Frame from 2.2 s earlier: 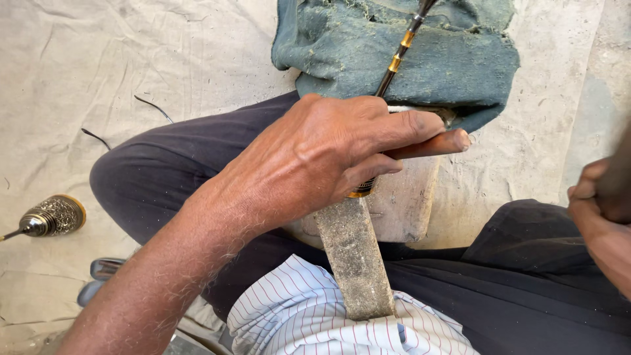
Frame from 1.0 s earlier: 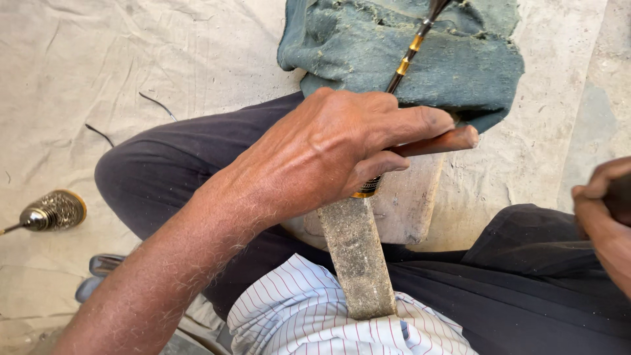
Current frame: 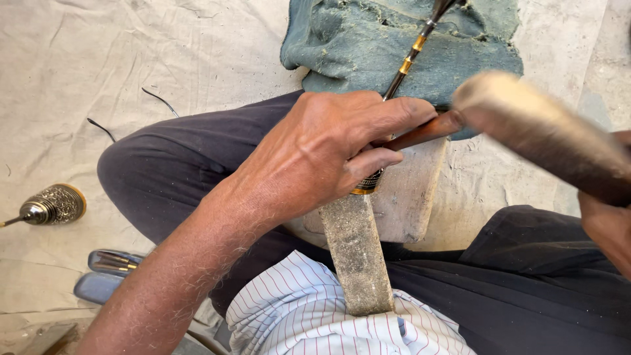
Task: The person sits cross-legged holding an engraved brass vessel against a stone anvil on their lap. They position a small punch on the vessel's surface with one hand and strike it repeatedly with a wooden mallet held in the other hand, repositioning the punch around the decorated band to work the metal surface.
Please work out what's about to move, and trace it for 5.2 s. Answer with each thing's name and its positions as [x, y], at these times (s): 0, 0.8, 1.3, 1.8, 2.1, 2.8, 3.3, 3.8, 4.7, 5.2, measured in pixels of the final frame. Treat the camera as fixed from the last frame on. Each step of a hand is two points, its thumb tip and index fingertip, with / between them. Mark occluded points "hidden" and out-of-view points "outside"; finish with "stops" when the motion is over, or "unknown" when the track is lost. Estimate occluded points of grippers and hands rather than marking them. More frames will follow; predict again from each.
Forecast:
small brown punch: [422, 132] [406, 133] [403, 139] [409, 101] [416, 108] [427, 108] stops
flat wooden mallet: [547, 136] [608, 180] [569, 163] [630, 128] [624, 119] [616, 155] [596, 207] [619, 150] [601, 91] [628, 136]
left hand: [397, 163]/[428, 104] [384, 159]/[415, 103] [383, 165]/[421, 116] [400, 139]/[421, 73] [399, 144]/[425, 79] stops
right hand: [570, 180]/[569, 183] [574, 182]/[580, 184] [570, 182]/[576, 175] [589, 167]/[596, 172] [583, 168]/[586, 162] [581, 169]/[586, 165] [586, 166]/[592, 176] [581, 163]/[587, 158] [584, 163]/[589, 166] [580, 159]/[587, 162]

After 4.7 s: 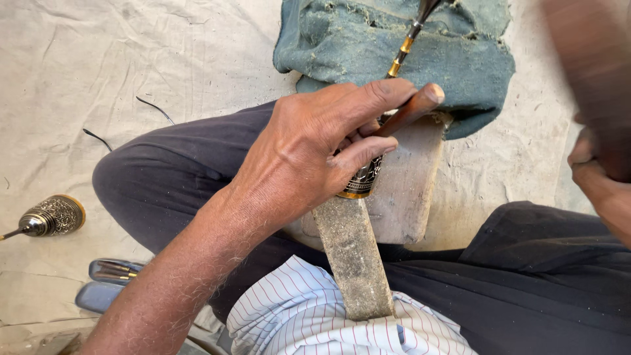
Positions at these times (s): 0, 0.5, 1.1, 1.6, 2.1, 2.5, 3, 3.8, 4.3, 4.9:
small brown punch: [407, 113] [411, 114] [412, 124] [425, 119] [361, 135] [346, 133] [348, 138] [361, 130] [383, 142] [381, 140]
flat wooden mallet: [596, 84] [626, 128] [620, 141] outside [577, 206] [581, 200] [581, 200] [597, 195] [534, 106] [621, 200]
left hand: [391, 151]/[412, 88] [392, 150]/[411, 87] [389, 155]/[417, 93] [399, 153]/[435, 97] [369, 168]/[365, 114] [359, 166]/[348, 110] [361, 175]/[351, 121] [370, 164]/[356, 112] [380, 168]/[371, 118] [378, 167]/[383, 118]
right hand: [582, 158]/[587, 160] [579, 153]/[585, 156] [590, 155]/[597, 160] [598, 151]/[607, 157] [587, 151]/[597, 154] [587, 153]/[600, 161] [579, 154]/[602, 159] [596, 169]/[609, 169] [595, 129]/[589, 141] [585, 137]/[582, 144]

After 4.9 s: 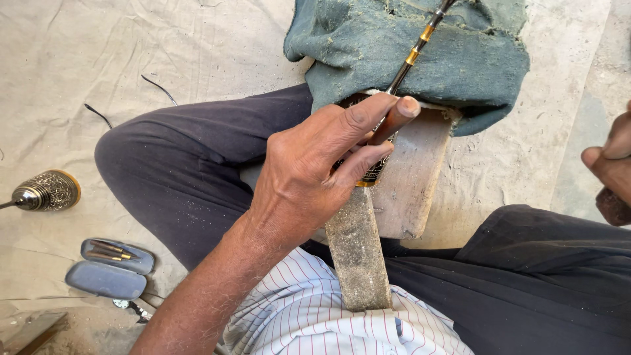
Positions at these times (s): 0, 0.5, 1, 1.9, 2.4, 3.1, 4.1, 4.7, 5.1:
small brown punch: [392, 122] [396, 125] [394, 119] [370, 131] [351, 146] [283, 120] [379, 121] [398, 140] [400, 135]
flat wooden mallet: [614, 205] outside [623, 198] [557, 84] [484, 99] [627, 71] [608, 190] [622, 85] [612, 99]
left hand: [386, 151]/[397, 98] [387, 156]/[395, 100] [388, 151]/[391, 94] [379, 156]/[367, 113] [376, 158]/[356, 133] [314, 136]/[291, 112] [381, 160]/[382, 101] [385, 166]/[392, 123] [385, 164]/[397, 116]
right hand: [584, 143]/[580, 150] [581, 146]/[580, 151] [579, 144]/[579, 145] [552, 143]/[556, 138] [583, 148]/[587, 140] [559, 151]/[571, 136] [559, 190]/[590, 159] [583, 182]/[604, 166] [587, 182]/[606, 167]

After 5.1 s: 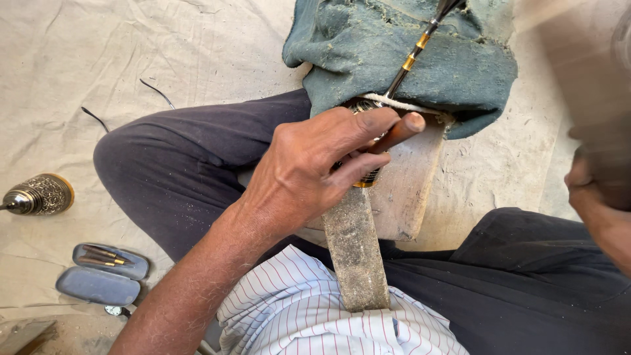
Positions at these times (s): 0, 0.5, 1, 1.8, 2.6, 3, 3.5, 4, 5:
small brown punch: [396, 134] [399, 133] [399, 131] [399, 131] [390, 111] [399, 116] [401, 118] [403, 117] [403, 124]
flat wooden mallet: [594, 104] [621, 107] [614, 107] [535, 130] [611, 208] [560, 82] [592, 60] [606, 72] [623, 90]
left hand: [382, 162]/[394, 115] [383, 162]/[393, 116] [384, 157]/[396, 111] [384, 157]/[400, 109] [389, 149]/[399, 97] [390, 150]/[399, 96] [391, 150]/[399, 97] [393, 150]/[403, 92] [392, 152]/[403, 102]
right hand: [573, 183]/[590, 167] [576, 172]/[591, 157] [575, 176]/[589, 162] [590, 164]/[606, 144] [594, 169]/[600, 151] [598, 166]/[601, 149] [594, 148]/[593, 131] [596, 150]/[596, 133] [580, 163]/[596, 156]

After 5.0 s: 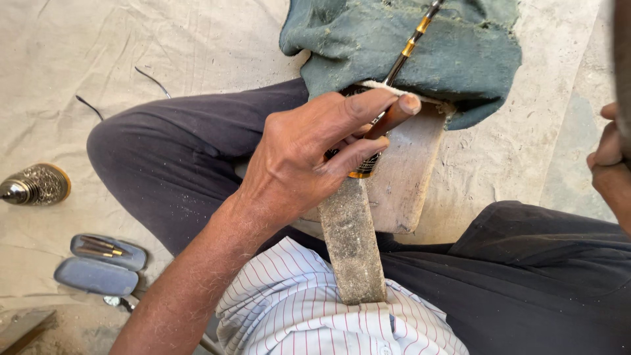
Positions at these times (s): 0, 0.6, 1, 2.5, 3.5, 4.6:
small brown punch: [392, 117] [394, 119] [397, 115] [390, 115] [327, 95] [341, 102]
flat wooden mallet: [623, 84] [598, 83] [539, 114] [525, 115] hidden [509, 45]
left hand: [381, 147]/[391, 95] [382, 148]/[395, 94] [382, 147]/[394, 97] [374, 148]/[388, 99] [353, 126]/[344, 95] [362, 134]/[337, 81]
right hand: [578, 159]/[593, 151] [587, 177]/[597, 171] [582, 171]/[595, 167] [575, 159]/[596, 160] [564, 132]/[586, 139] [551, 124]/[589, 109]

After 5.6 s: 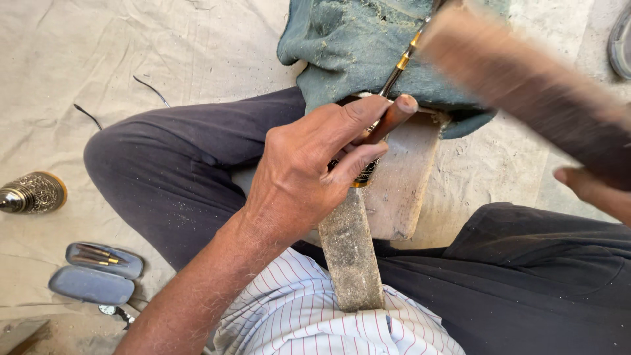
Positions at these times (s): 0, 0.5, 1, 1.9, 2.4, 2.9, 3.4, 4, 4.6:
small brown punch: [390, 119] [378, 92] [413, 128] [399, 115] [339, 144] [298, 123] [268, 101] [268, 93] [250, 107]
flat wooden mallet: [537, 99] [595, 135] [601, 197] [586, 76] [567, 214] [559, 187] [595, 200] [490, 298] [450, 260]
engraved black and brass goblet: [382, 96] [382, 96] [382, 96] [382, 96] [390, 115] [378, 113] stops
left hand: [382, 149]/[386, 100] [389, 142]/[396, 75] [396, 156]/[421, 108] [393, 145]/[397, 99] [369, 175]/[336, 115] [310, 133]/[314, 109] [276, 113]/[282, 96] [274, 108]/[276, 83] [258, 114]/[251, 91]
right hand: [551, 162]/[557, 116] [521, 216]/[545, 208] [546, 211]/[563, 184] [557, 189]/[572, 185] [561, 155]/[566, 178] [533, 169]/[564, 136] [526, 239]/[565, 197] [453, 334]/[444, 287] [457, 255]/[437, 232]

